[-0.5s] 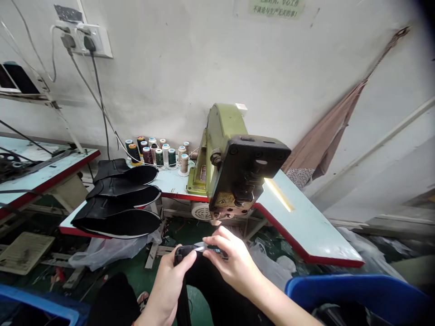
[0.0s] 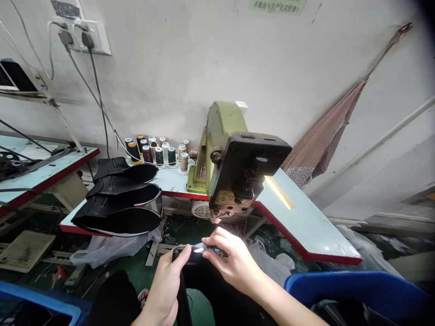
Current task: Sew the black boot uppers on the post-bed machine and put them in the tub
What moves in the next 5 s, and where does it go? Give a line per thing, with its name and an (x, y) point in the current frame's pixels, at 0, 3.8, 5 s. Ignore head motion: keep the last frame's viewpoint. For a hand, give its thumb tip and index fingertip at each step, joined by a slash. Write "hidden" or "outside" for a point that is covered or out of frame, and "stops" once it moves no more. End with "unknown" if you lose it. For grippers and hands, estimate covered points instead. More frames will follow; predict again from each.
teal thread snips: (205, 247) hidden (280, 200)
stack of black boot uppers: (121, 196) (106, 180) hidden
left hand: (193, 244)/(198, 243) (113, 204)/(129, 199) unknown

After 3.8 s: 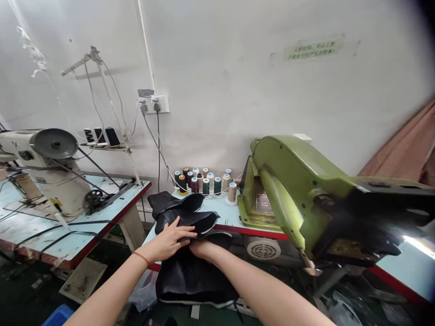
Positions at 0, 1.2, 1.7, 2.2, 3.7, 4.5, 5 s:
stack of black boot uppers: (182, 217) hidden hidden (191, 223) stops

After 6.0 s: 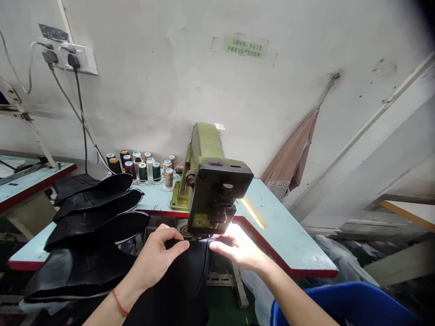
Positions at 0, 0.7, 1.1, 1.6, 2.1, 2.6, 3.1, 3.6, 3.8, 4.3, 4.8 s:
black boot upper: (180, 284) (174, 284) (174, 281) (178, 287) (189, 287) (192, 288) (198, 290) (198, 291) (193, 291) (182, 292) (184, 309)
left hand: (187, 240)/(184, 249) (179, 237)/(175, 245) (181, 237)/(176, 244) (188, 244)/(183, 242) (193, 244)/(188, 249) (194, 242)/(186, 252) (194, 246)/(188, 249) (193, 243)/(187, 251) (187, 244)/(181, 251) (170, 246)/(167, 247) outside/(169, 263)
right hand: (210, 243)/(209, 240) (201, 247)/(203, 244) (200, 249)/(201, 243) (195, 247)/(197, 241) (209, 243)/(210, 247) (209, 245)/(211, 248) (203, 243)/(204, 243) (210, 242)/(213, 243) (207, 246)/(210, 244) (195, 245)/(205, 252) (189, 325)/outside

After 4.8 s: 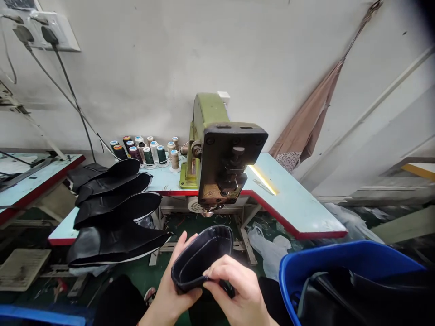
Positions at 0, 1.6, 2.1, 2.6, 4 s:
black boot upper: (203, 267) (231, 284) (218, 282) (219, 291) (224, 302)
teal thread snips: hidden hidden (224, 224) (224, 257) (226, 265)
left hand: (202, 286)/(185, 233) (212, 253)/(207, 256) (213, 250)/(209, 250) (216, 257)/(216, 255) (221, 267)/(220, 260)
right hand: (209, 278)/(211, 285) (255, 188)/(251, 191) (230, 223)/(227, 226) (224, 259)/(218, 251) (227, 266)/(223, 260)

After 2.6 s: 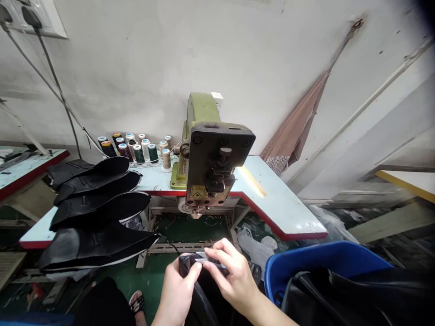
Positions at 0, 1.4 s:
black boot upper: (204, 294) (208, 305)
teal thread snips: (209, 259) (211, 268)
left hand: (203, 259)/(203, 257) (207, 269)/(207, 262)
right hand: (210, 260)/(205, 252) (214, 268)/(209, 262)

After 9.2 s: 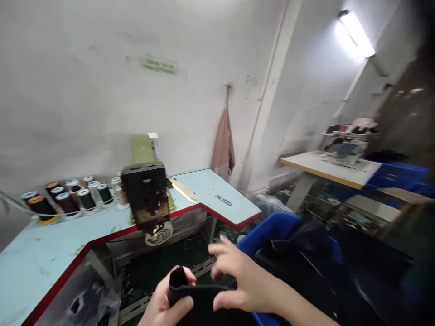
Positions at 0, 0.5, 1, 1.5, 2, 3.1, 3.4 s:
black boot upper: (207, 306) (194, 255) (191, 249) (175, 258) (151, 270) (133, 282) (138, 283)
left hand: (188, 288)/(186, 281) (154, 245)/(156, 251) (154, 237)/(153, 250) (133, 244)/(132, 253) (109, 252)/(104, 258) (143, 238)/(137, 245) (145, 240)/(139, 247)
right hand: (218, 309)/(210, 281) (214, 237)/(214, 236) (209, 225)/(210, 223) (192, 225)/(194, 226) (169, 229)/(170, 232) (158, 238)/(160, 237) (154, 238)/(159, 240)

